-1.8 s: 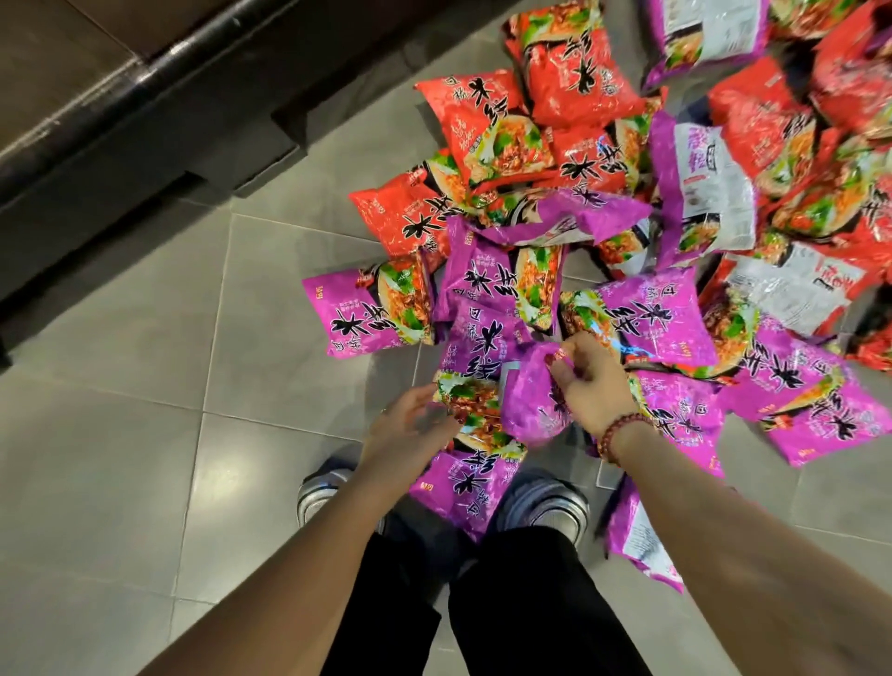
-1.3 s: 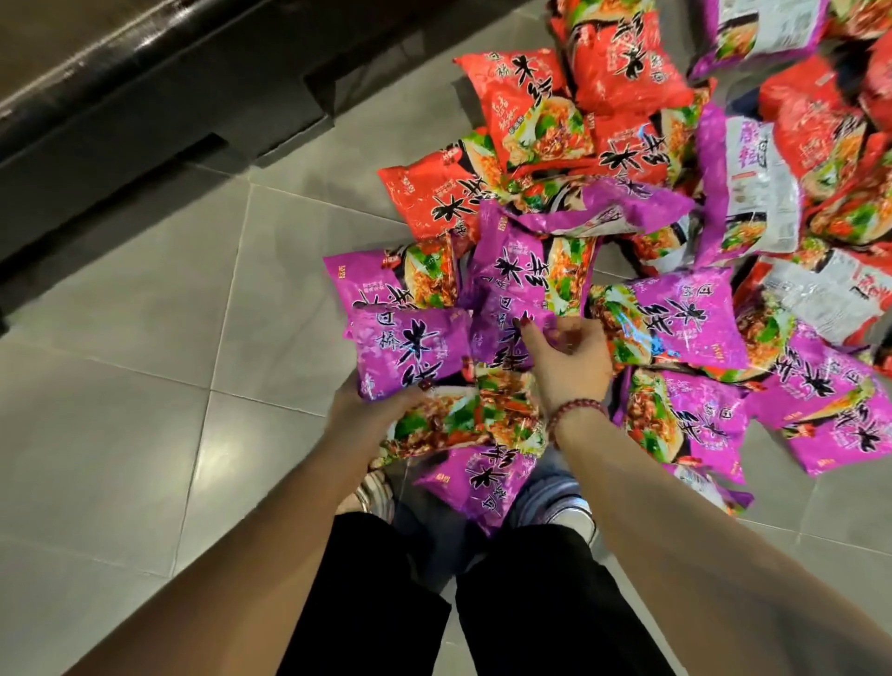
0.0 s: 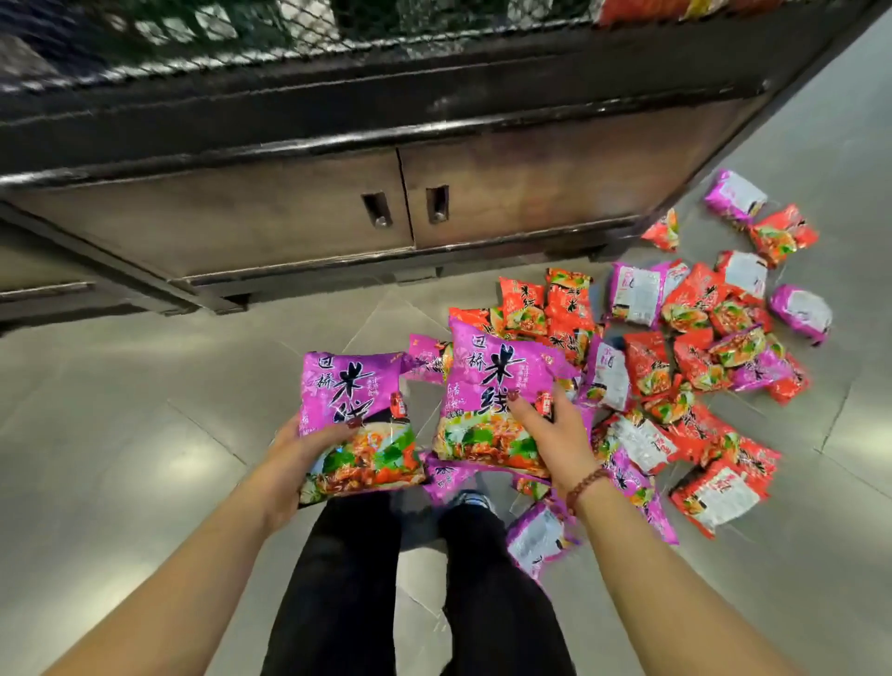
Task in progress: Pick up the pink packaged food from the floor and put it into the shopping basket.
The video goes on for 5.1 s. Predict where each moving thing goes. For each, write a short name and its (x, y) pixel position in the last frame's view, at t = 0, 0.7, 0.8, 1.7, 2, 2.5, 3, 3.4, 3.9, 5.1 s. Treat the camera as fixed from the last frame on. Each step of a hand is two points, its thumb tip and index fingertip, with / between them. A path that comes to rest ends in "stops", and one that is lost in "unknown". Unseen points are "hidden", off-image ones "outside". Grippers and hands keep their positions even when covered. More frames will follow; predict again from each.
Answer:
pink rice noodle packet: (357, 425) outside outside outside outside outside outside outside outside outside
pink rice noodle packet: (499, 401) outside outside outside outside outside outside outside outside outside
left hand: (364, 433)/(346, 415) outside outside outside outside outside outside outside outside outside
right hand: (509, 392)/(543, 370) outside outside outside outside outside outside outside outside outside

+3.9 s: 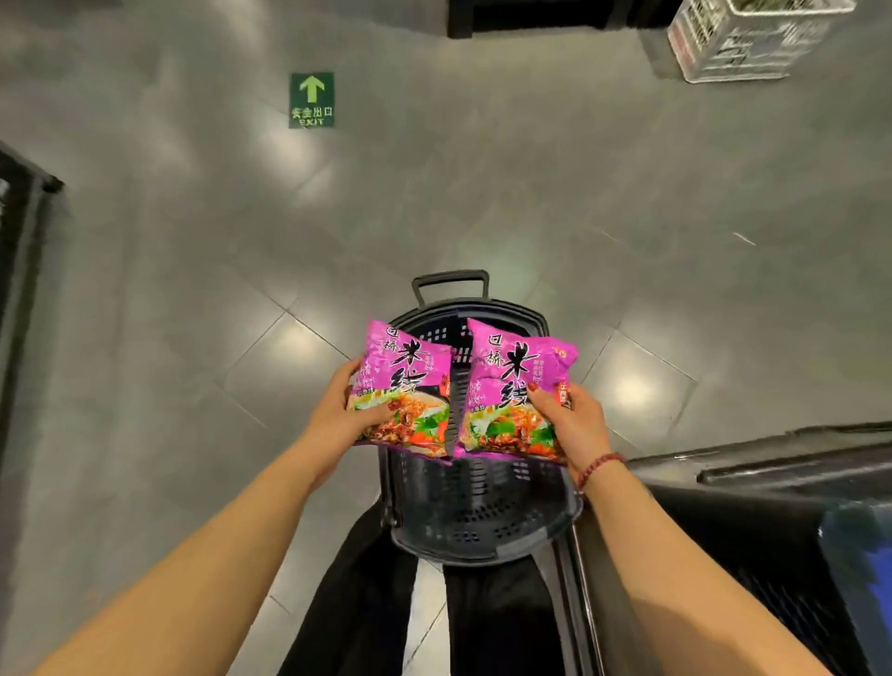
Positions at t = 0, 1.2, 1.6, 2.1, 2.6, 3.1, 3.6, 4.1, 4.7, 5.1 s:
pink rice noodle packet: (404, 390) (425, 409) (434, 417) (434, 417) hidden hidden hidden hidden hidden hidden
pink rice noodle packet: (514, 394) (475, 379) (483, 370) hidden hidden hidden hidden hidden hidden hidden
left hand: (397, 410)/(372, 360) (437, 406)/(425, 388) (460, 397)/(466, 365) (497, 476)/(545, 454) outside unknown
right hand: (526, 389)/(530, 381) (481, 391)/(485, 380) (493, 400)/(500, 377) (574, 537)/(616, 512) outside unknown

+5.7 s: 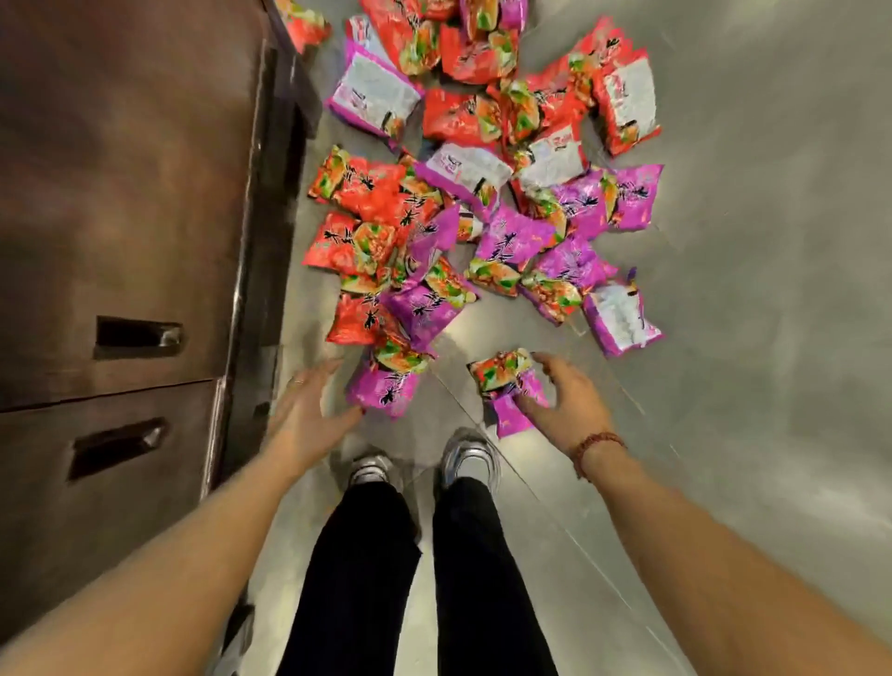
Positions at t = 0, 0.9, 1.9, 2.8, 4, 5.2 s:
pink rice noodle packet: (389, 376) (408, 380) outside hidden hidden hidden
pink rice noodle packet: (509, 390) (491, 390) (399, 670) hidden hidden hidden
left hand: (368, 411)/(341, 367) (411, 386)/(403, 344) unknown
right hand: (515, 398)/(531, 359) (488, 386)/(505, 357) (390, 646)/(595, 322) unknown

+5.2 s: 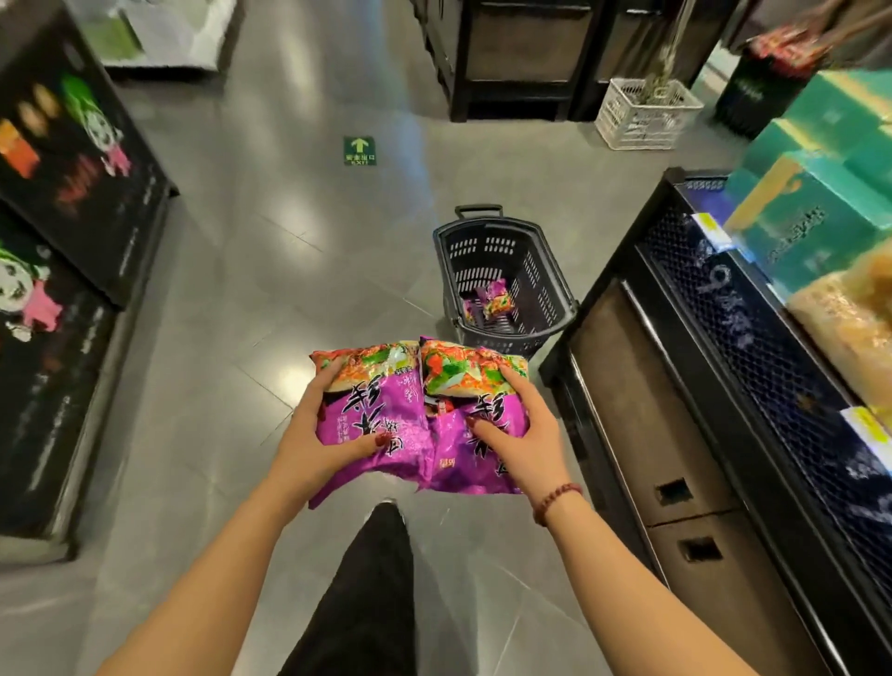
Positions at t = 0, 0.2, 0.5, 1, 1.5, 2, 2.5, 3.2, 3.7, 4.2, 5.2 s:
pink rice noodle packet: (371, 415) (374, 306) (411, 227) (467, 175) (462, 195) (455, 247) (454, 246) (490, 243) (489, 271) (490, 276) (519, 182)
pink rice noodle packet: (472, 415) (461, 325) (481, 255) (519, 195) (521, 218) (499, 282) (469, 295) (471, 286) (472, 280) (472, 280) hidden
left hand: (385, 436)/(343, 360) (385, 318)/(358, 256) (419, 232)/(400, 188) (467, 176)/(456, 151) (462, 199)/(454, 179) (454, 254)/(444, 236) (459, 251)/(441, 242) (473, 249)/(468, 234) (444, 264)/(440, 243) (445, 263)/(441, 244) (552, 215)/(578, 207)
right hand: (472, 422)/(501, 368) (458, 324)/(487, 278) (480, 252)/(505, 217) (522, 186)/(535, 168) (521, 210)/(535, 197) (497, 274)/(507, 264) (465, 292)/(470, 281) (492, 256)/(498, 260) (493, 282)/(503, 277) (487, 300)/(489, 288) (573, 239)/(602, 239)

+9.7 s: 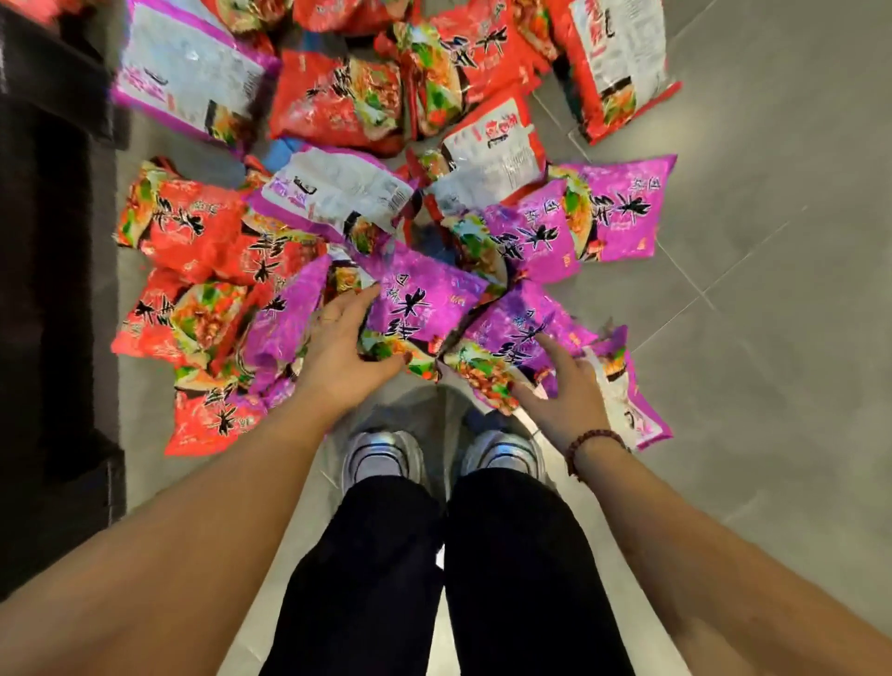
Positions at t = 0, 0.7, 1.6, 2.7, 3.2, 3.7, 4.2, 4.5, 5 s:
pink rice noodle packet: (415, 309) (440, 324) hidden hidden hidden hidden hidden hidden hidden
left hand: (405, 357)/(377, 286) (418, 360)/(424, 297) unknown
right hand: (514, 385)/(536, 333) (495, 376)/(523, 322) unknown

